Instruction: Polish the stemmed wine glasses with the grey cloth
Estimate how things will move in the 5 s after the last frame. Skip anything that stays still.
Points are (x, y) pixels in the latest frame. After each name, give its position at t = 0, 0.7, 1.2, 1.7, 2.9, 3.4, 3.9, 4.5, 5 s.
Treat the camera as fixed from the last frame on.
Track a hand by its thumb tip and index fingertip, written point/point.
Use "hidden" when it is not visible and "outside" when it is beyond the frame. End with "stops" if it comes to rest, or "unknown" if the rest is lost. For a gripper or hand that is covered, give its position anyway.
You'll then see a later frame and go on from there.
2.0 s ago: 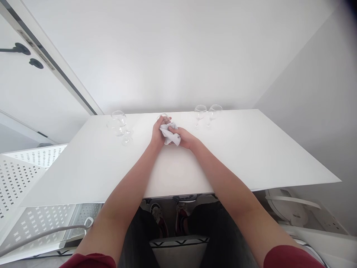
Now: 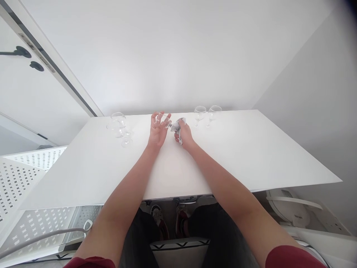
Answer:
grey cloth: (178, 127) (171, 131) (167, 137) (167, 140) hidden (117, 142) (168, 126) (168, 130) (164, 129)
clear stemmed wine glass: (165, 122) (162, 122) (159, 125) (167, 126) (213, 124) stops
clear stemmed wine glass: (116, 130) (116, 130) (116, 130) (116, 130) (116, 130) (140, 122) (163, 113) (159, 119) (155, 119)
left hand: (164, 122)/(159, 114) (152, 114)/(161, 114) (160, 117)/(159, 111) (173, 122)/(167, 113) (162, 117)/(166, 119) (152, 120)/(154, 122) unknown
right hand: (179, 119)/(177, 125) (173, 119)/(172, 129) (166, 138)/(165, 138) (168, 142)/(167, 142) (185, 133)/(187, 135) (123, 145)/(113, 128) (171, 117)/(168, 116) (175, 116)/(168, 114) (170, 125)/(171, 122)

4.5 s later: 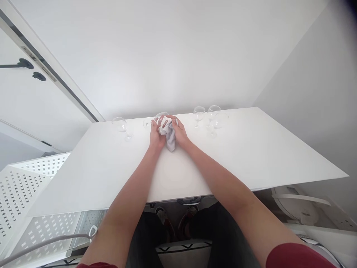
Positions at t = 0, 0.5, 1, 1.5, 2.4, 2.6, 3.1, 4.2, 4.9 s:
grey cloth: (168, 132) (164, 131) (172, 124) (171, 132) (170, 123) (165, 125) (166, 125) (167, 130) (172, 126)
clear stemmed wine glass: (158, 121) (155, 122) (154, 120) (154, 121) (155, 124) (159, 122) (158, 121) (159, 123) (165, 124)
left hand: (153, 119)/(158, 118) (148, 119)/(156, 117) (149, 119)/(154, 118) (148, 119)/(153, 118) (154, 120)/(155, 119) (155, 120)/(161, 120) (158, 120)/(161, 119) (159, 120)/(160, 121) (164, 121)/(163, 122)
right hand: (175, 118)/(167, 117) (169, 127)/(171, 124) (177, 122)/(180, 119) (177, 117)/(177, 125) (171, 122)/(172, 117) (165, 135)/(167, 114) (170, 133)/(168, 115) (170, 136)/(168, 117) (173, 130)/(175, 115)

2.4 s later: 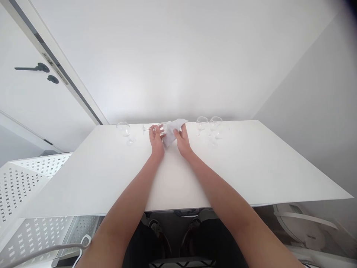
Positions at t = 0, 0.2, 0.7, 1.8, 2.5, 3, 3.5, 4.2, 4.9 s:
grey cloth: (173, 130) (168, 132) (169, 133) (169, 137) (175, 134) (189, 128) (193, 125) (185, 119) (172, 127)
clear stemmed wine glass: (158, 130) (163, 129) (162, 128) (162, 130) (168, 131) (177, 132) (184, 135) (180, 133) (176, 133)
left hand: (157, 127)/(158, 126) (159, 127)/(164, 127) (161, 127)/(164, 126) (162, 127)/(163, 128) (168, 129)/(166, 129) (175, 136)/(172, 131) (177, 137)/(181, 141) (174, 129)/(178, 140) (177, 132)/(180, 135)
right hand: (174, 130)/(175, 124) (167, 142)/(170, 122) (172, 141)/(171, 122) (172, 143)/(171, 125) (175, 138)/(178, 123) (187, 126)/(191, 122) (192, 124)/(198, 117) (175, 131)/(173, 122) (176, 137)/(171, 123)

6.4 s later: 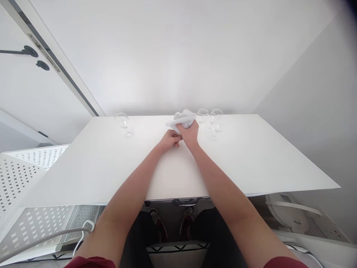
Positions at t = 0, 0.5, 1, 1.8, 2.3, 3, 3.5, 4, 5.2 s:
grey cloth: (182, 120) (181, 120) (185, 122) (183, 119) (178, 121) (180, 120) (177, 126) (169, 134) (178, 123)
clear stemmed wine glass: (179, 127) (179, 127) (182, 130) (180, 128) (178, 127) (180, 121) (178, 122) (165, 127) (157, 122)
left hand: (185, 139)/(179, 141) (184, 138)/(180, 138) (185, 141)/(179, 143) (186, 140)/(181, 142) (182, 139)/(180, 136) (179, 134)/(180, 129) (160, 118)/(167, 121) (165, 119)/(169, 123) (154, 118)/(155, 119)
right hand: (178, 122)/(183, 120) (184, 118)/(181, 120) (184, 120)/(185, 122) (182, 123)/(183, 124) (173, 126)/(179, 122) (176, 124)/(177, 119) (175, 127)/(174, 124) (166, 134)/(167, 134) (178, 127)/(179, 124)

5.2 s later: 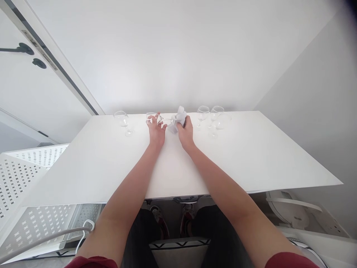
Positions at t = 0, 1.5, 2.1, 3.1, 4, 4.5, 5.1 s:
grey cloth: (178, 119) (175, 129) (176, 124) (177, 121) (173, 139) (175, 136) (170, 121)
clear stemmed wine glass: (157, 119) (153, 120) (155, 119) (158, 120) (158, 121) (160, 121) (168, 124)
left hand: (154, 115)/(155, 116) (148, 115)/(151, 118) (151, 114)/(152, 117) (153, 115)/(155, 117) (153, 114)/(159, 115) (156, 114)/(162, 116) (161, 115)/(171, 113)
right hand: (179, 123)/(180, 120) (180, 122)/(179, 124) (178, 121)/(180, 117) (175, 121)/(176, 118) (170, 124)/(173, 125) (180, 119)/(179, 122) (172, 118)/(171, 117)

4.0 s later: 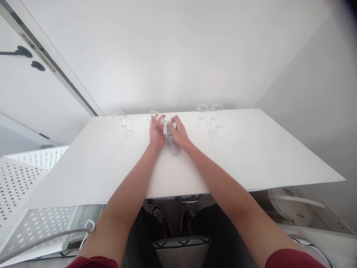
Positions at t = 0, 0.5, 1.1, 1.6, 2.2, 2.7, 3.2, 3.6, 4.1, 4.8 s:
grey cloth: (172, 138) (175, 136) (169, 121) (174, 126) (175, 123) (174, 124) (172, 125) (172, 123) (169, 125) (171, 134)
clear stemmed wine glass: (158, 121) (160, 121) (167, 124) (173, 127) (174, 129) (174, 126) (162, 119) (160, 118) (160, 120) (162, 121)
left hand: (153, 114)/(158, 115) (156, 114)/(161, 116) (160, 115)/(171, 112) (167, 116)/(170, 116) (174, 121)/(175, 120) (173, 119)/(175, 118) (161, 116)/(162, 112) stops
right hand: (170, 124)/(173, 125) (179, 119)/(179, 122) (172, 118)/(170, 116) (175, 121)/(173, 119) (181, 114)/(177, 118) unknown

